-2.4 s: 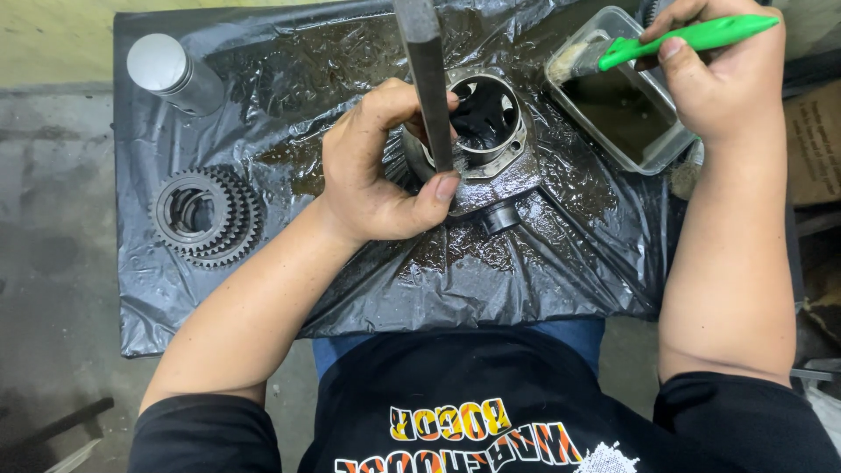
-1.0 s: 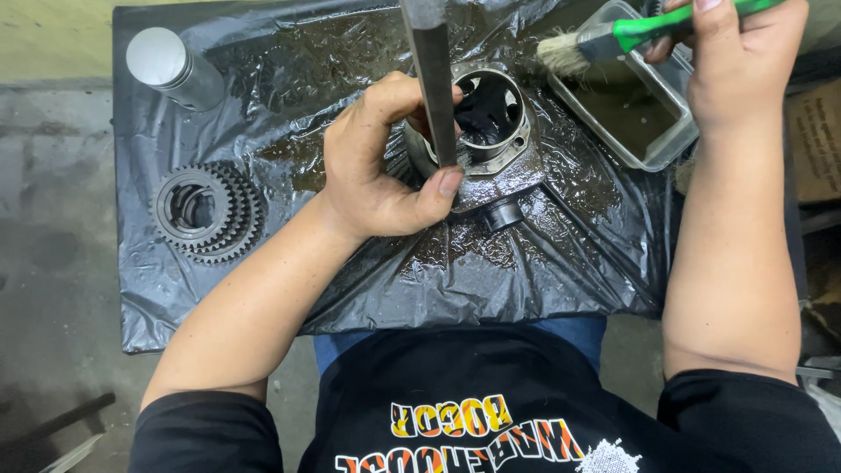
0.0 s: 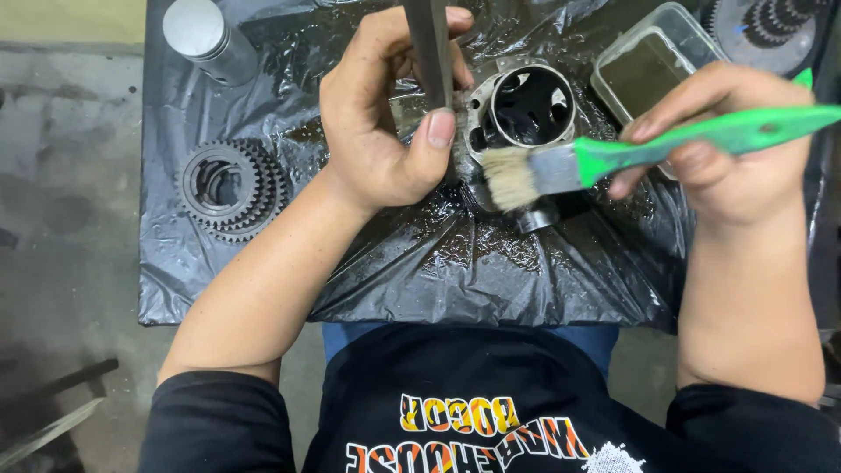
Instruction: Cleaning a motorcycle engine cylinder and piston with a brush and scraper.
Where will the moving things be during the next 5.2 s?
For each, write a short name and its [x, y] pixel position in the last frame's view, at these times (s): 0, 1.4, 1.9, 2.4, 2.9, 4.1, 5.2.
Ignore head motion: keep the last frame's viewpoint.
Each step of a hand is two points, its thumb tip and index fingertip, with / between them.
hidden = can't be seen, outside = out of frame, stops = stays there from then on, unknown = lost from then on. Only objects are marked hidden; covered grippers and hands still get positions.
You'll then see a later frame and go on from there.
paintbrush with two-tone green handle: [631, 154] [700, 139] [637, 158] [709, 102] [742, 37] [691, 81] [691, 81]
long flat metal file (scraper): [430, 46] [433, 61] [436, 62] [437, 58] [445, 58] [633, 143] [590, 161]
left hand: [448, 110]/[453, 24] [446, 106]/[446, 33] [452, 106]/[449, 27] [453, 107]/[449, 28] [461, 108]/[457, 28] [549, 177]/[576, 111] [487, 79]/[518, 61]
right hand: [680, 153]/[648, 128] [771, 94]/[728, 109] [656, 118]/[648, 133] [767, 47]/[750, 70] outside/[764, 61] [737, 174]/[696, 81] [666, 113]/[686, 119]

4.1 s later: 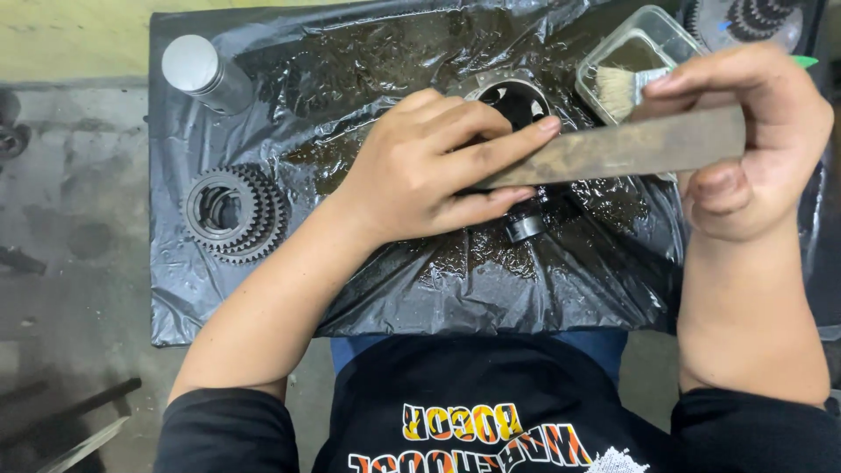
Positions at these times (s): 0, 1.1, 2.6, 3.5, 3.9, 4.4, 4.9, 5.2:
long flat metal file (scraper): [607, 152] [580, 166] [565, 170] [634, 142] [647, 137] [628, 143] [584, 161] [597, 154]
left hand: [528, 189]/[546, 126] [457, 102]/[487, 82] [488, 119]/[505, 72] [514, 148]/[522, 99] [506, 142]/[517, 92] [505, 149]/[498, 138] [506, 163]/[488, 155] [505, 164]/[491, 155]
right hand: [710, 179]/[670, 87] [650, 116]/[671, 121] [626, 113]/[615, 93] [698, 78]/[696, 87] [720, 79]/[697, 70] [687, 81]/[689, 106] [631, 92]/[644, 115] [666, 82]/[671, 114]

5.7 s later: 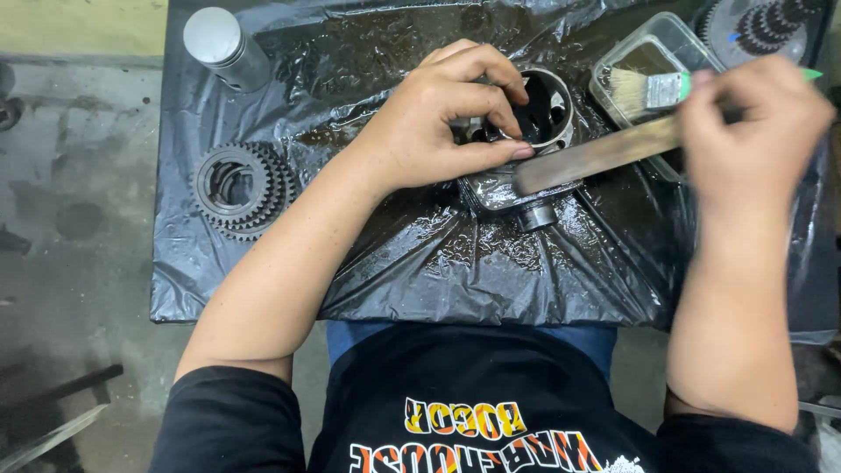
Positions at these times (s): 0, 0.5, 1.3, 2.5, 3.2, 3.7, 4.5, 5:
long flat metal file (scraper): [631, 145] [646, 137] [580, 158] [621, 145] [658, 135] [652, 137] [587, 157] [640, 142]
right hand: [701, 77]/[707, 115] [723, 73]/[723, 105] [636, 89]/[644, 118] [678, 79]/[688, 97] [722, 69]/[726, 93] [706, 69]/[715, 93] [644, 93]/[652, 87] [700, 76]/[715, 55]

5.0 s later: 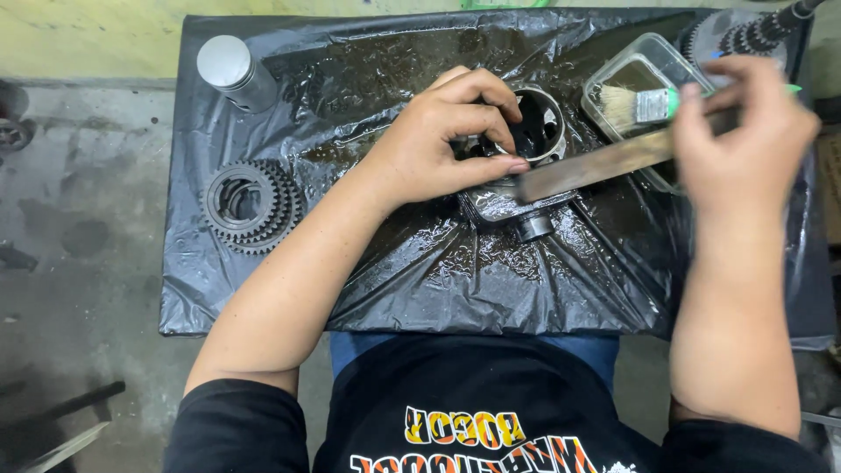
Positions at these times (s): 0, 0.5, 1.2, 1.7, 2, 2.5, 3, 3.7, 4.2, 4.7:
long flat metal file (scraper): [633, 155] [644, 152] [626, 155] [637, 151] [580, 172] [575, 170] [579, 172] [588, 172] [584, 176] [595, 172]
right hand: [688, 92]/[700, 73] [695, 91]/[697, 84] [679, 93]/[683, 93] [685, 89]/[691, 90] [625, 106]/[632, 113] [627, 103]/[633, 122] [633, 106]/[652, 137] [630, 106]/[646, 133] [628, 112]/[646, 131] [655, 107]/[670, 130]

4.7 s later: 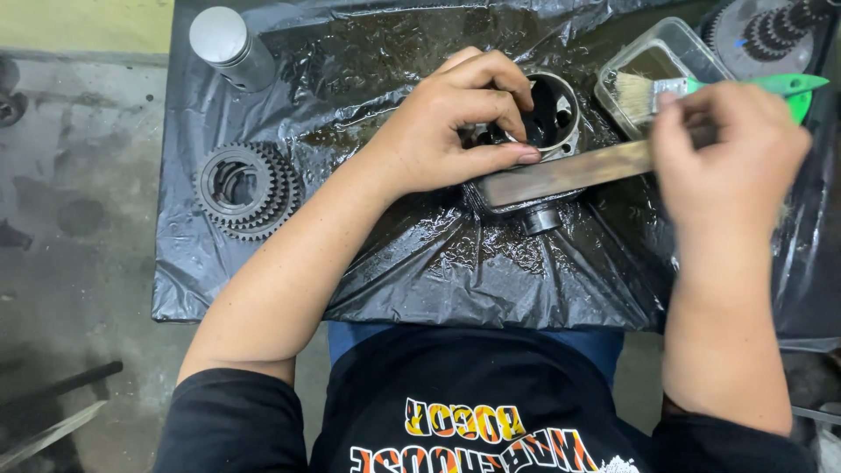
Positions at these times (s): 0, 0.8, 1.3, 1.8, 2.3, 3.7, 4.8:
long flat metal file (scraper): [606, 164] [601, 160] [580, 169] [585, 170] [641, 153] [581, 172] [603, 164]
right hand: [672, 97]/[687, 122] [658, 91]/[674, 111] [631, 105]/[647, 116] [633, 110]/[655, 114] [692, 88]/[707, 98] [625, 114]/[642, 113] [655, 99]/[661, 104]

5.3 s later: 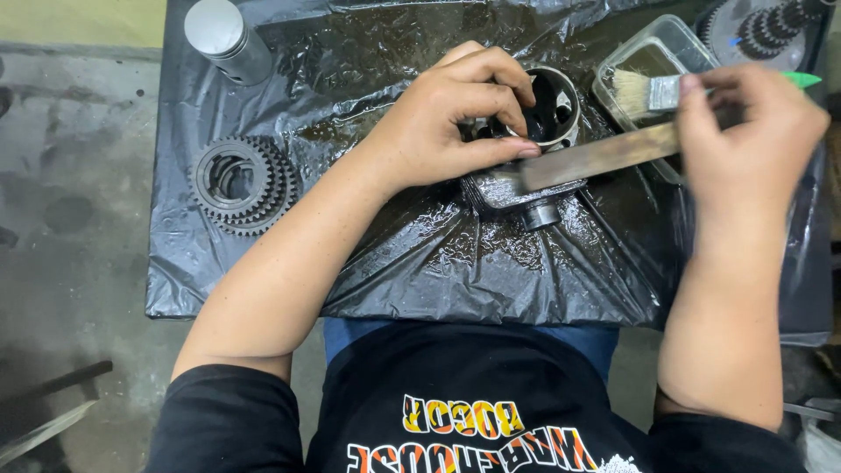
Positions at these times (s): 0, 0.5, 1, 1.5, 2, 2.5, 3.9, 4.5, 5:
long flat metal file (scraper): [639, 146] [658, 144] [634, 150] [595, 160] [584, 160] [593, 159] [584, 162] [592, 160] [582, 165]
right hand: [687, 81]/[695, 89] [710, 78]/[721, 80] [685, 82]/[700, 83] [650, 93]/[662, 94] [640, 93]/[652, 100] [645, 92]/[656, 98] [632, 96]/[647, 97] [643, 96]/[662, 93] [639, 102]/[662, 102]

